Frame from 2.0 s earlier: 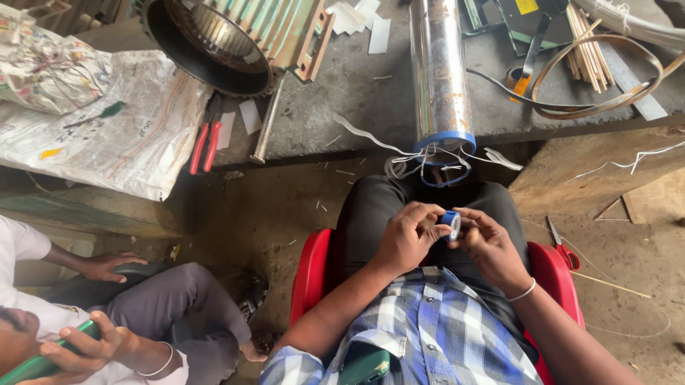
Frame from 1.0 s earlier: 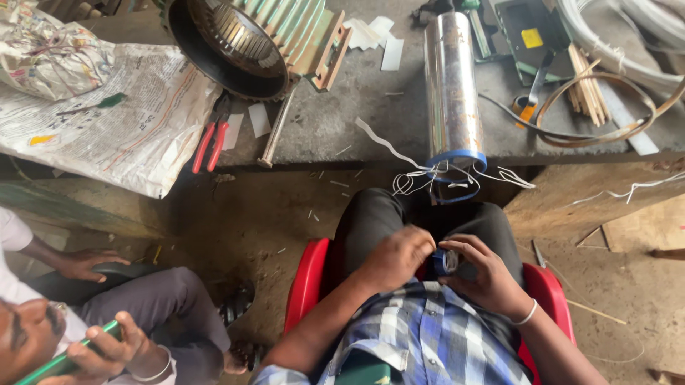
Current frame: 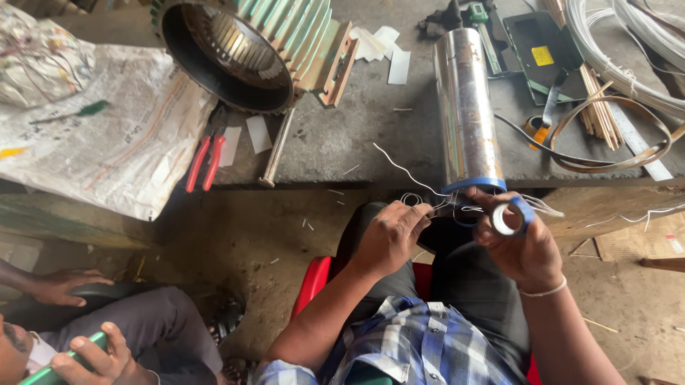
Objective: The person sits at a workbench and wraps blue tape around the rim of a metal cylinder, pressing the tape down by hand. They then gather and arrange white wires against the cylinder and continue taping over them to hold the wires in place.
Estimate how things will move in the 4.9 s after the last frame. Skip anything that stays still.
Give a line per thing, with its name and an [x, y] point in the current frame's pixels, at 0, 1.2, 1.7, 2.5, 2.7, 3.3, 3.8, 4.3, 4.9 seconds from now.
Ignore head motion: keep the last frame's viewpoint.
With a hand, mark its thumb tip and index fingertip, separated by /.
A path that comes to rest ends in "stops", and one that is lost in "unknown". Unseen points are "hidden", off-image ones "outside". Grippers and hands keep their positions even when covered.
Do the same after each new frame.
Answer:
blue tape roll: [512, 217] [446, 225] [448, 228] [468, 236] [455, 225] [466, 227] [461, 229] [468, 231] [471, 227]
left hand: [429, 223]/[430, 209] [430, 232]/[447, 219] [448, 213]/[444, 212] [452, 228]/[450, 222] [449, 235]/[450, 228] [458, 224]/[454, 222] [456, 229]/[455, 226] [461, 227]/[456, 227] [457, 223]/[453, 224]
right hand: [543, 226]/[499, 200] [452, 244]/[446, 207] [450, 245]/[443, 207] [475, 257]/[462, 221] [477, 246]/[469, 214] [468, 245]/[465, 216] [484, 251]/[469, 214] [472, 246]/[480, 226] [486, 251]/[466, 217]

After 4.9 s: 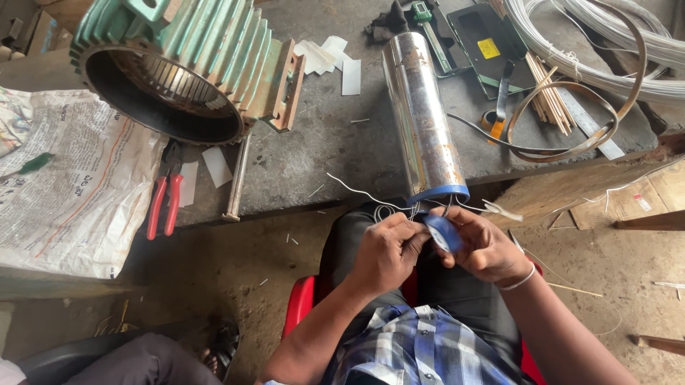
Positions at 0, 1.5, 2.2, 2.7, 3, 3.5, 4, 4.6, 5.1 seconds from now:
blue tape roll: [442, 233] [436, 229] [447, 237] [438, 231] [443, 235] [427, 223] [432, 225] [441, 237] [427, 218]
left hand: [427, 233]/[424, 233] [430, 234]/[427, 233] [426, 230]/[422, 231] [431, 235]/[428, 234] [432, 230]/[427, 236] [435, 243]/[428, 246] [427, 233]/[428, 237] [431, 234]/[426, 245] [440, 239]/[433, 241]
right hand: [460, 256]/[436, 222] [440, 248]/[447, 240] [460, 251]/[437, 220] [446, 245]/[453, 242] [437, 250]/[431, 227] [434, 234]/[441, 224] [438, 249]/[444, 233] [441, 251]/[431, 226] [442, 230]/[439, 218]

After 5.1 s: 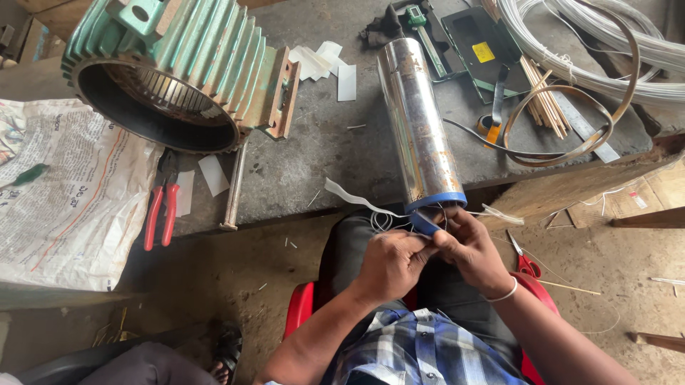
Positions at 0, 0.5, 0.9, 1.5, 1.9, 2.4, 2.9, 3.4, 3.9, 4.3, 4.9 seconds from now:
blue tape roll: [425, 224] [441, 240] [436, 239] [432, 238] [437, 242] [420, 230] [429, 233] [436, 239] [430, 236] [429, 232] [436, 239]
left hand: [437, 246]/[431, 248] [430, 241]/[423, 249] [426, 244]/[425, 243] [421, 240]/[420, 241] [424, 242]/[416, 253] [437, 249]/[427, 253] [425, 238]/[423, 241] [426, 237]/[417, 241] [425, 243]/[417, 249] [429, 243]/[426, 244] [421, 236]/[422, 242]
right hand: [439, 235]/[437, 224] [435, 253]/[427, 232] [454, 250]/[434, 225] [440, 251]/[435, 230] [430, 254]/[426, 237] [439, 236]/[430, 232] [440, 249]/[440, 241] [439, 251]/[423, 225] [456, 247]/[435, 225] [441, 249]/[437, 239] [430, 251]/[425, 230]

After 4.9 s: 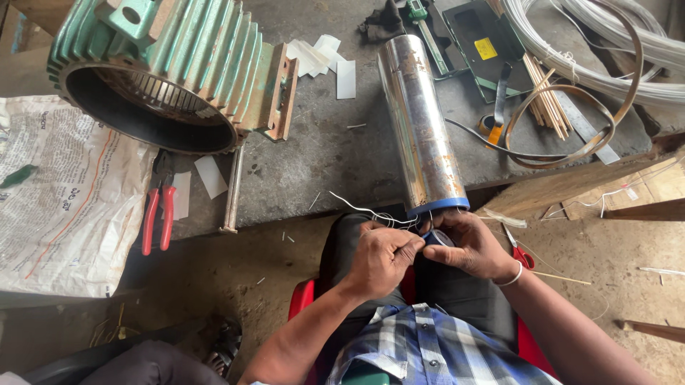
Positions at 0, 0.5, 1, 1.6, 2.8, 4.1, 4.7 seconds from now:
blue tape roll: [437, 241] [423, 227] [421, 220] [423, 220] [438, 232] [432, 224] [443, 229]
left hand: [424, 240]/[424, 246] [440, 245]/[435, 249] [436, 237]/[441, 248] [441, 234]/[440, 256] [424, 242]/[422, 238] [430, 235]/[423, 230] [417, 239]/[416, 225]
right hand: [432, 253]/[426, 231] [444, 235]/[429, 218] [438, 240]/[427, 215] [434, 233]/[432, 219] [448, 250]/[454, 228] [438, 240]/[441, 224] [444, 239]/[453, 223]

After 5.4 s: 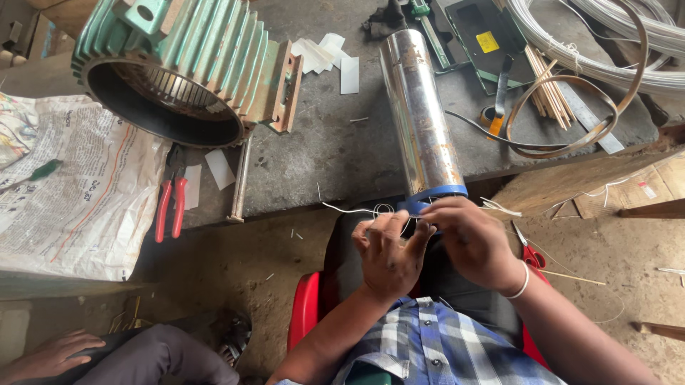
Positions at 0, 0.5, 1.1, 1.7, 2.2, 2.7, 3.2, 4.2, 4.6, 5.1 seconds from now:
blue tape roll: [413, 207] [435, 211] [437, 214] [415, 210] [435, 208] [436, 207] [414, 211] [441, 195] [450, 196] [440, 198]
bunch of thin white lead wires: [409, 217] [412, 212] [415, 210] [408, 217] [412, 214] [415, 210] [406, 216] [420, 211] [426, 210] [420, 206]
left hand: [426, 232]/[424, 217] [426, 226]/[417, 218] [420, 220]/[414, 216] [433, 230]/[432, 218] [433, 224]/[422, 213] [421, 218]/[415, 211] [427, 230]/[425, 224] [423, 195]/[423, 186] [425, 209]/[425, 197] [415, 209]/[417, 210]
right hand: [447, 225]/[434, 215] [434, 226]/[436, 214] [446, 224]/[449, 210] [446, 219]/[436, 215] [439, 220]/[447, 202] [444, 213]/[450, 200] [433, 229]/[420, 219] [444, 228]/[436, 211] [435, 220]/[442, 209] [426, 212]/[432, 194]

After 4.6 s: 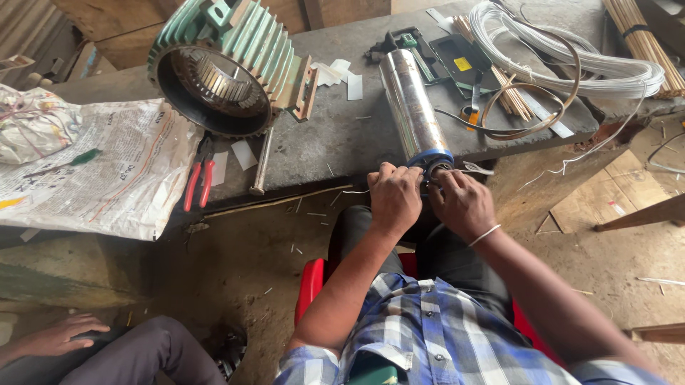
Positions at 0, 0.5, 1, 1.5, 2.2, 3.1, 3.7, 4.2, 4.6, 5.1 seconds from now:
blue tape roll: [439, 169] [431, 168] [427, 172] [435, 183] [471, 120] stops
bunch of thin white lead wires: [420, 182] [415, 180] [415, 186] [419, 184] [403, 187] [422, 175] [422, 181] [425, 176] [418, 179] [420, 178]
left hand: [419, 179]/[419, 170] [411, 181]/[413, 183] [405, 176]/[410, 178] [418, 190]/[416, 173] [386, 213]/[388, 206] [416, 201]/[418, 188] [426, 204]/[433, 193] [416, 174]/[403, 148] [410, 169]/[407, 143] [408, 180]/[417, 149]
right hand: [427, 184]/[433, 174] [420, 174]/[424, 158] [411, 165]/[419, 160] [448, 184]/[450, 174] [493, 126]/[499, 118] [428, 213]/[428, 211] [434, 194]/[428, 184] [435, 182]/[437, 168] [431, 177]/[439, 170] [432, 169]/[442, 169]

